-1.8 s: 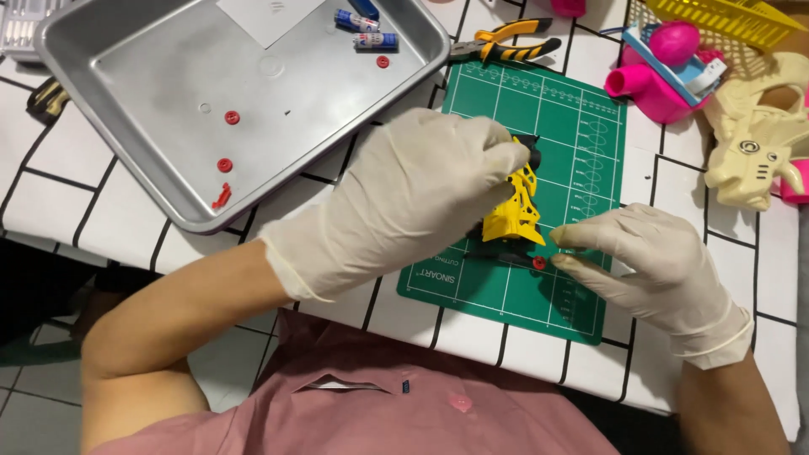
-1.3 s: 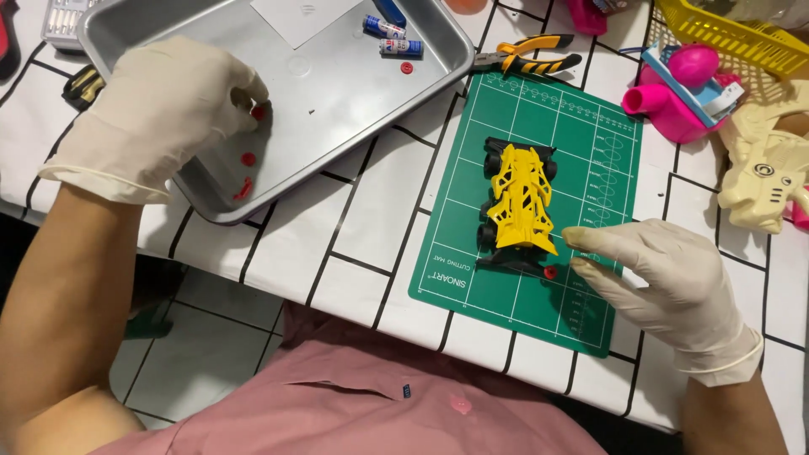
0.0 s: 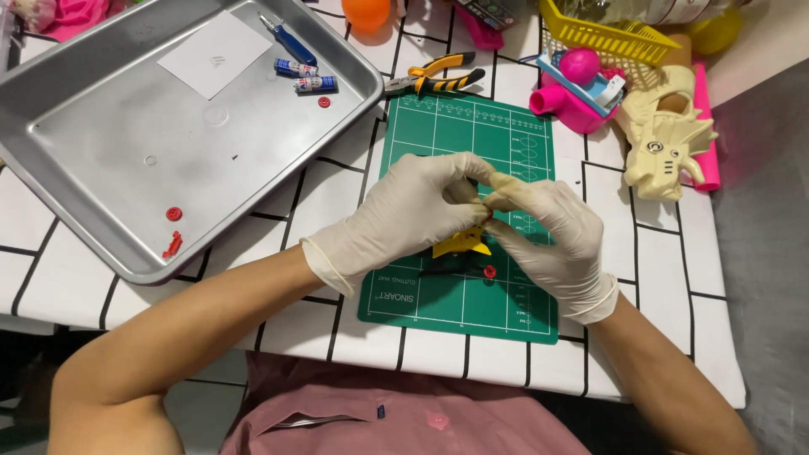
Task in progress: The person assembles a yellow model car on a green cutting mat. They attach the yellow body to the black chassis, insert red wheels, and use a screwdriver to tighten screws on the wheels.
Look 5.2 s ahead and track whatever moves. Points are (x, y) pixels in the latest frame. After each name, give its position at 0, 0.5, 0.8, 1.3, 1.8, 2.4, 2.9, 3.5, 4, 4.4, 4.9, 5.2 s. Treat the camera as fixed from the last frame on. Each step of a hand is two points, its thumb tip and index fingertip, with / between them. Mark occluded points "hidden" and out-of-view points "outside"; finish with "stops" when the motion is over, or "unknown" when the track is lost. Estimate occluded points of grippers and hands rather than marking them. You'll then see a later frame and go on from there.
red roller wheel: hidden hidden (503, 172) (477, 158) (473, 161) stops
red roller wheel: (173, 214) (173, 214) (173, 214) (173, 214) (173, 214) (173, 214) (168, 215) (289, 190) (417, 145) (414, 150) (410, 159) (405, 161)
left hand: (484, 216)/(497, 182) (471, 212)/(489, 179) (466, 197)/(470, 131) (462, 210)/(452, 139) (463, 211)/(454, 141) (477, 196)/(463, 132) (139, 225)/(166, 208) (284, 205)/(293, 184) (412, 141)/(412, 115) (405, 148)/(406, 112) (397, 161)/(394, 113) (398, 163)/(386, 105)
right hand: (483, 212)/(497, 178) (475, 211)/(489, 176) (502, 172)/(529, 119) (475, 162)/(490, 101) (470, 167)/(480, 108) (484, 161)/(490, 114) (491, 151)/(492, 116) (500, 151)/(501, 115) (422, 156)/(402, 114) (410, 155)/(383, 106) (407, 156)/(376, 106) (408, 161)/(377, 125)

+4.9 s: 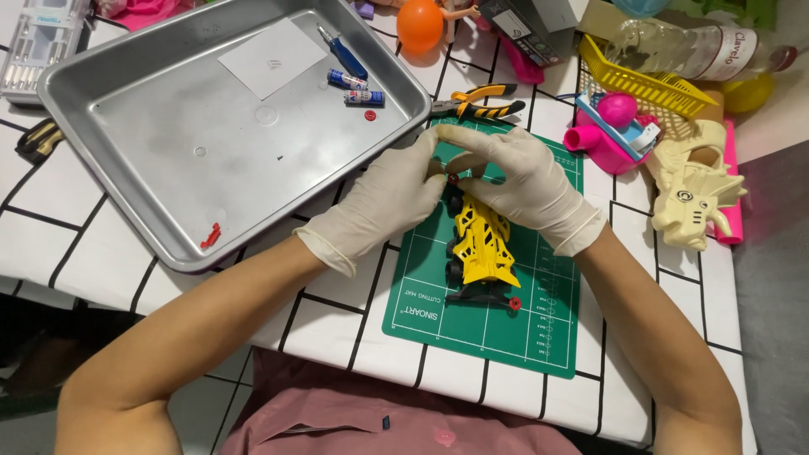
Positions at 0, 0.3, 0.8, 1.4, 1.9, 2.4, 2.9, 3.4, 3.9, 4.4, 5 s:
red plastic clip: (211, 236) (211, 236) (211, 236) (211, 236) (211, 236) (213, 237) (210, 238) hidden hidden hidden (212, 195)
left hand: (441, 180)/(441, 134) (442, 182)/(435, 125) (441, 183)/(435, 129) (443, 184)/(436, 129) (420, 175)/(433, 143) (209, 239)/(219, 225) (215, 230)/(223, 235) (193, 188)/(209, 184) (356, 125)/(369, 113) (357, 106)/(364, 106) (515, 294)/(530, 270)
right hand: (452, 177)/(435, 127) (449, 182)/(428, 144) (455, 183)/(430, 142) (459, 177)/(432, 129) (474, 170)/(453, 118) (569, 217)/(553, 183) (596, 253)/(588, 214) (614, 242)/(606, 206) (613, 249)/(610, 211) (607, 239)/(603, 211) (529, 291)/(554, 274)

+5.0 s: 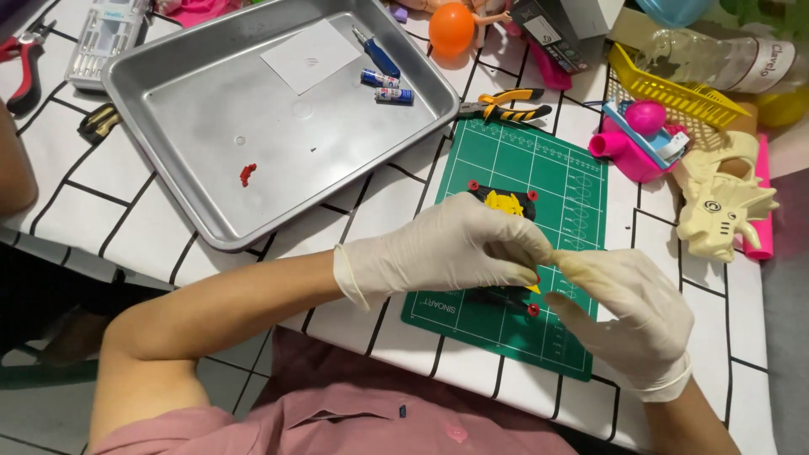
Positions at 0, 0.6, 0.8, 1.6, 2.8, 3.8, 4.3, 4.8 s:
left hand: (533, 285)/(549, 262) (526, 279)/(532, 247) (527, 289)/(533, 255) (506, 252)/(517, 238) (503, 253)/(516, 240) (502, 253)/(513, 239) (504, 259)/(514, 241) (499, 262)/(516, 241)
right hand: (546, 285)/(573, 267) (527, 274)/(547, 265) (525, 275)/(541, 268) (470, 291)/(466, 286) (471, 290)/(456, 294) (475, 297)/(451, 297) (463, 292)/(456, 294) (456, 295)/(459, 294)

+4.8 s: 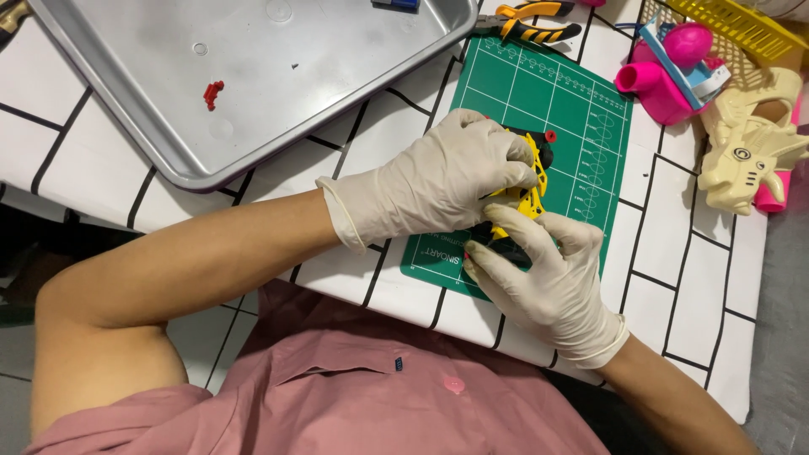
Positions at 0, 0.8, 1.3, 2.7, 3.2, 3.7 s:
left hand: (512, 208)/(533, 185) (236, 49)/(302, 64) (282, 66)/(294, 68) outside/(267, 3) outside (181, 31)/(180, 2)
right hand: (466, 245)/(472, 244) (592, 197)/(755, 157) (582, 186)/(676, 99) outside outside (393, 35)/outside

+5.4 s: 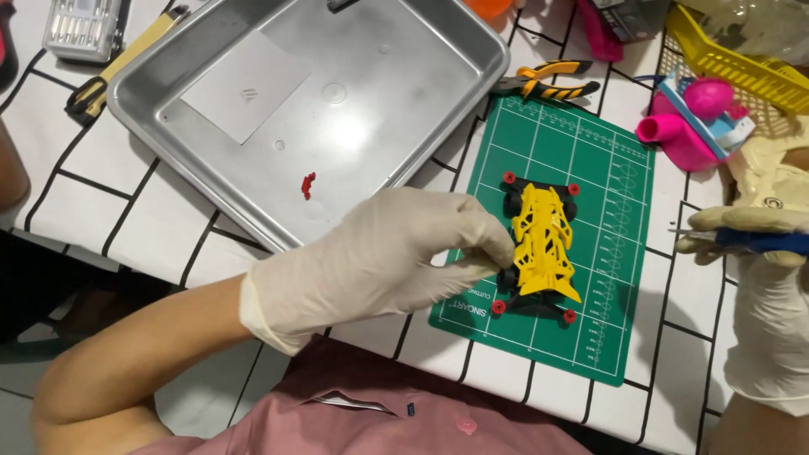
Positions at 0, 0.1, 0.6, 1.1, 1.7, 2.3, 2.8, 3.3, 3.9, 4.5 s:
blue-handled screwdriver: (748, 239) (750, 240) outside (701, 287) (689, 314) (683, 309) (684, 310) (672, 317) (675, 320) (669, 323)
left hand: (488, 273)/(501, 260) (520, 287)/(537, 277) (620, 268)/(634, 258) (595, 256)/(608, 232) (600, 264)/(610, 234) (603, 273)/(613, 244) (603, 277)/(615, 247) (598, 276)/(615, 248) (598, 287)/(616, 256) (592, 294)/(612, 262)
right hand: (781, 263)/(703, 234) (779, 256)/(709, 225) outside (656, 287)/(675, 271) (644, 317)/(663, 300) (642, 310)/(658, 297) (644, 313)/(655, 298) (631, 314)/(644, 303) (629, 318)/(648, 307) (624, 316)/(646, 308)

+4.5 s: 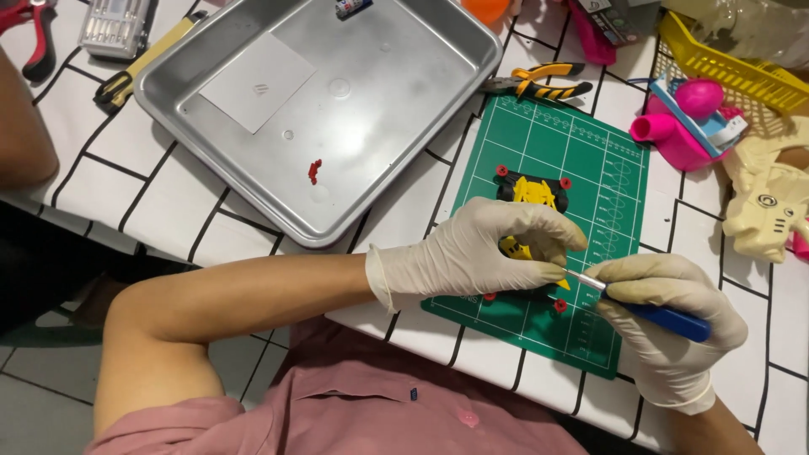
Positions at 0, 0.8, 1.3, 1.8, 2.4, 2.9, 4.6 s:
blue-handled screwdriver: (640, 306) (640, 303) (644, 302) (647, 304) (654, 304) (676, 307) hidden
left hand: (563, 276)/(581, 243) (563, 283)/(580, 255) (565, 281)/(584, 247) (567, 278)/(585, 242) (566, 273)/(581, 241) (491, 143)/(510, 121) unknown
right hand: (596, 300)/(618, 292) (597, 300)/(624, 289) (601, 302)/(621, 290) (607, 303)/(627, 291) (611, 302)/(630, 290) (631, 298)/(657, 290) unknown

